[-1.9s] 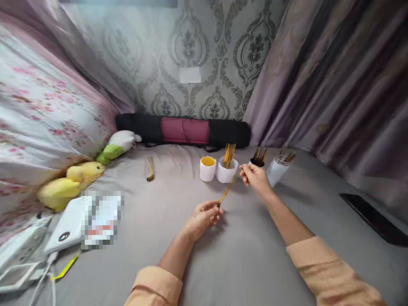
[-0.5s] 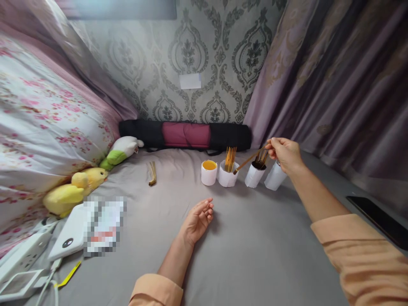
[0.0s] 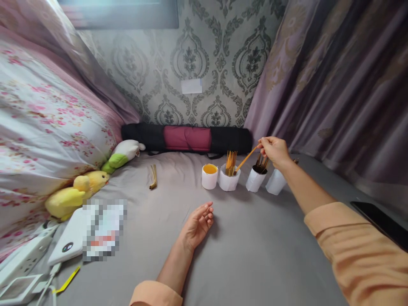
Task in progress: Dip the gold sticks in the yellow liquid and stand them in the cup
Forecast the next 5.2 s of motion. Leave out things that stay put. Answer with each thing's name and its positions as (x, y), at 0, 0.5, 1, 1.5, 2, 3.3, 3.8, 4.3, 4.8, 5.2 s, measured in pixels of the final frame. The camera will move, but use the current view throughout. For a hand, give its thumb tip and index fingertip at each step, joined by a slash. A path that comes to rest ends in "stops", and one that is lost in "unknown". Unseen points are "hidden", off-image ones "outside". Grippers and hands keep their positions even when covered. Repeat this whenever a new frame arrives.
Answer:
gold stick: (248, 156) (241, 162) (238, 164) (236, 165) (236, 165) hidden hidden hidden hidden hidden
left hand: (208, 207)/(211, 203) (209, 206)/(211, 203) (209, 206)/(211, 203) (209, 206)/(211, 203) (209, 205)/(212, 203) (206, 205)/(208, 201) (198, 198)/(198, 196) (181, 189)/(180, 189) (155, 183)/(156, 182) (151, 181)/(151, 181)
right hand: (260, 137)/(259, 142) (245, 147)/(245, 149) (241, 150)/(240, 153) (240, 152)/(238, 155) (239, 153)/(237, 155) (235, 171)/(231, 175) (211, 191)/(209, 197) stops

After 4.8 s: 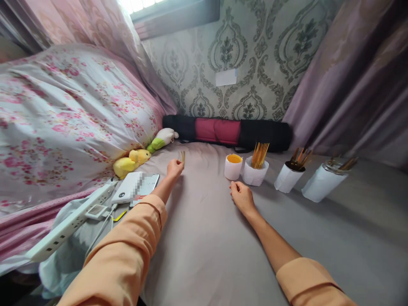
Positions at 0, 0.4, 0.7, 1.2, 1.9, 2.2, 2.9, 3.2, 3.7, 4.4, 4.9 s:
gold stick: hidden hidden hidden hidden hidden hidden (185, 158) (185, 159) (188, 162) (203, 167) (207, 170)
left hand: (183, 165)/(183, 165) (180, 163)/(180, 164) (183, 166)/(183, 165) (183, 167)/(183, 166) (182, 166)/(182, 165) (182, 166)/(182, 165) (188, 161)/(188, 162) (190, 163)/(190, 164) (193, 168)/(194, 167) (208, 174)/(208, 174) (216, 181)/(215, 178)

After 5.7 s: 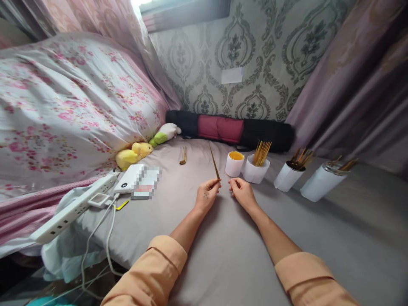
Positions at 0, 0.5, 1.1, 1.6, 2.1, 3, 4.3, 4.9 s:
gold stick: (214, 162) (225, 163) (234, 168) (234, 168) (234, 169) (236, 172) (236, 175) (235, 170)
left hand: (220, 184)/(223, 180) (222, 188)/(227, 185) (223, 191)/(228, 189) (223, 191)/(228, 192) (225, 194)/(229, 191) (227, 195)/(228, 190) (228, 197)/(229, 192) (225, 189)/(225, 188)
right hand: (231, 180)/(228, 183) (231, 174)/(227, 176) (231, 172)/(229, 176) (230, 174)/(228, 177) (229, 175)/(228, 178) (231, 177)/(230, 180) (245, 150)/(244, 155) (248, 145)/(247, 151)

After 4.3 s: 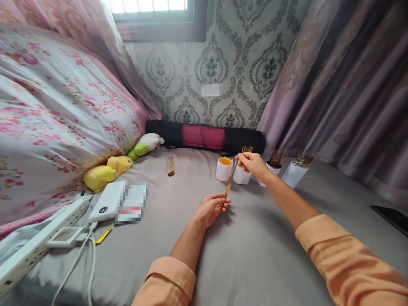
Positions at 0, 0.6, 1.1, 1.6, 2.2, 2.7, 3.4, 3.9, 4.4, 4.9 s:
gold stick: (231, 178) (229, 174) (238, 157) (237, 147) (229, 153) (226, 156) stops
left hand: (226, 201)/(226, 196) (222, 194)/(222, 192) (216, 190)/(217, 189) stops
right hand: (236, 154)/(235, 160) (238, 150)/(237, 155) (249, 132)/(248, 139) (246, 125)/(245, 131) (231, 140)/(230, 144) (226, 145)/(226, 149) (229, 147)/(226, 149) (230, 150)/(226, 150) (231, 150)/(227, 150) (233, 153)/(229, 155)

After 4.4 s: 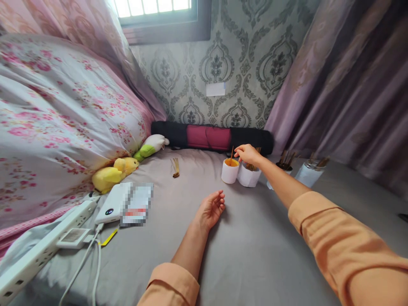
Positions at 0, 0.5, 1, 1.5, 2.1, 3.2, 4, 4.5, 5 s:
left hand: (221, 193)/(222, 191) (220, 193)/(222, 192) (220, 193)/(222, 191) (220, 192)/(221, 191) (209, 186)/(209, 185) (174, 173)/(174, 172) (179, 173)/(177, 173) (177, 175)/(176, 173) unknown
right hand: (237, 152)/(233, 151) (239, 155)/(235, 157) (232, 175)/(229, 179) (231, 186)/(229, 192) stops

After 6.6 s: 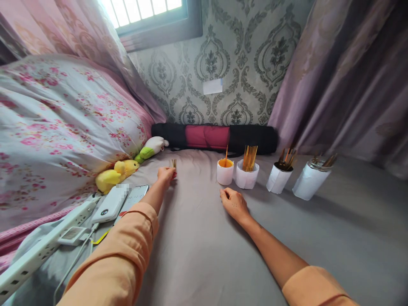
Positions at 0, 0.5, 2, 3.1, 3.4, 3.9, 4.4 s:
gold stick: (175, 166) (176, 168) (197, 175) (214, 170) (221, 172) (224, 176) (225, 177)
left hand: (175, 170)/(176, 171) (181, 173)/(181, 172) (208, 188)/(208, 185) (215, 197)/(220, 194) (217, 200)/(223, 197) stops
right hand: (222, 191)/(222, 198) (222, 191)/(222, 198) (222, 190)/(221, 196) (221, 184)/(218, 187) (223, 181)/(219, 185) (222, 182)/(219, 185) (221, 184)/(220, 187)

